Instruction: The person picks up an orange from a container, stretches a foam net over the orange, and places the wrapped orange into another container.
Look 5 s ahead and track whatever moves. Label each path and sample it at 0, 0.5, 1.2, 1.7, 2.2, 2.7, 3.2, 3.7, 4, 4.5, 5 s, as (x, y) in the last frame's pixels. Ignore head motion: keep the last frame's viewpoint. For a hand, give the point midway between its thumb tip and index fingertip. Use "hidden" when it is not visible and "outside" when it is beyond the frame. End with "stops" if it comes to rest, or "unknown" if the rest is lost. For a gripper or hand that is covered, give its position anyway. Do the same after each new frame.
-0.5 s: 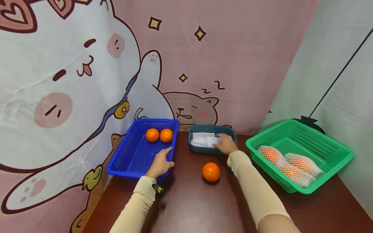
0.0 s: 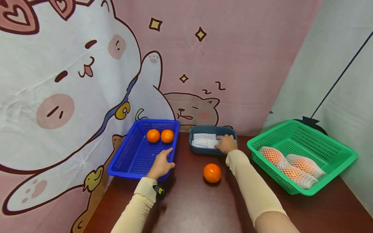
white foam net: (218, 142) (217, 141) (218, 139) (216, 155) (214, 163) (213, 168) (216, 171) (219, 175) (223, 176) (232, 173) (235, 175)
left hand: (177, 157) (177, 156) (178, 156) (191, 155) (208, 161) (212, 165) (220, 172) (224, 173) (230, 172) (226, 170) (218, 170)
right hand: (220, 143) (221, 141) (226, 136) (224, 151) (220, 159) (219, 165) (214, 159) (231, 168) (226, 168) (233, 170) (236, 173)

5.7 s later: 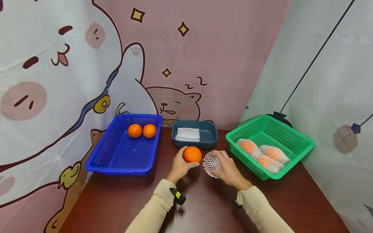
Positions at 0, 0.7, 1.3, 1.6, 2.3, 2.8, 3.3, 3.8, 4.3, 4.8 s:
orange: (192, 155) (201, 154) (203, 160) (203, 161) (202, 166) (203, 165) (200, 165) (196, 162) stops
white foam net: (213, 164) (211, 165) (212, 163) (212, 164) (211, 164) (212, 156) (206, 152) (207, 154) (201, 154) (197, 155)
left hand: (197, 155) (205, 153) (207, 160) (207, 161) (206, 165) (207, 162) (205, 163) (200, 160) (202, 162) (199, 162)
right hand: (214, 164) (211, 162) (210, 161) (209, 161) (214, 158) (215, 158) (213, 157) (210, 165) (209, 158) (208, 157)

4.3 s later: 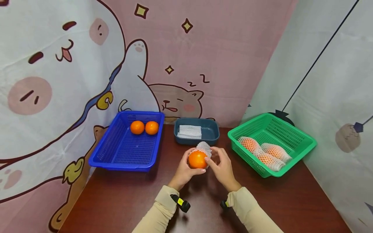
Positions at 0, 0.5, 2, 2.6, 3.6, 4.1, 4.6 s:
orange: (198, 160) (198, 161) (196, 160) (195, 161) (202, 168) (204, 169) (206, 167)
white foam net: (203, 151) (199, 152) (198, 156) (196, 157) (200, 169) (202, 170) (204, 167)
left hand: (204, 159) (201, 159) (200, 157) (200, 158) (202, 167) (203, 168) (199, 164)
right hand: (211, 155) (210, 154) (208, 161) (206, 165) (208, 166) (206, 169) (208, 167)

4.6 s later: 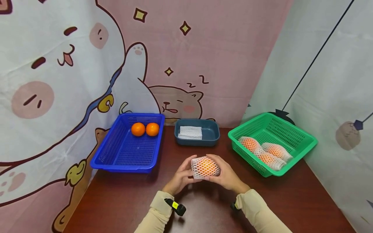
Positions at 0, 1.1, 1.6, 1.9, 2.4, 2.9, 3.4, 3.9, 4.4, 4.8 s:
orange: (207, 168) (203, 170) (206, 170) (212, 172) (225, 169) (250, 144) (262, 119) (266, 126) (263, 134) (259, 134)
white foam net: (205, 168) (201, 170) (204, 171) (210, 172) (223, 168) (247, 143) (259, 118) (263, 124) (260, 132) (257, 134)
left hand: (200, 165) (193, 160) (176, 153) (169, 151) (163, 152) stops
right hand: (209, 167) (205, 169) (208, 170) (213, 171) (230, 169) (254, 145) (267, 118) (271, 123) (268, 131) (264, 132)

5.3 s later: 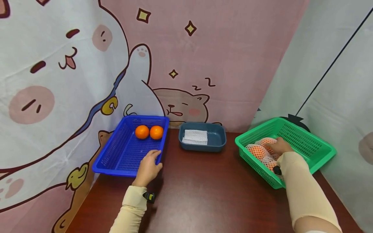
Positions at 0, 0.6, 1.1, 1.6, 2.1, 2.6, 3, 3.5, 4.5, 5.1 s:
orange: (156, 133) (156, 133) (156, 133) (156, 133) (156, 133) (156, 133) (156, 133) (156, 133) (156, 135) (155, 140)
right hand: (277, 141) (276, 133) (256, 139) (248, 152) stops

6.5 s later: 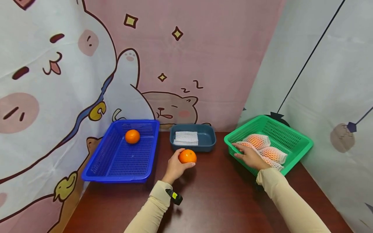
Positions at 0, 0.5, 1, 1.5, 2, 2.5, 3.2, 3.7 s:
orange: (188, 158) (190, 166) (189, 168) stops
left hand: (193, 156) (195, 164) (194, 166) (193, 166) (191, 162) (180, 150) (161, 156) (160, 156)

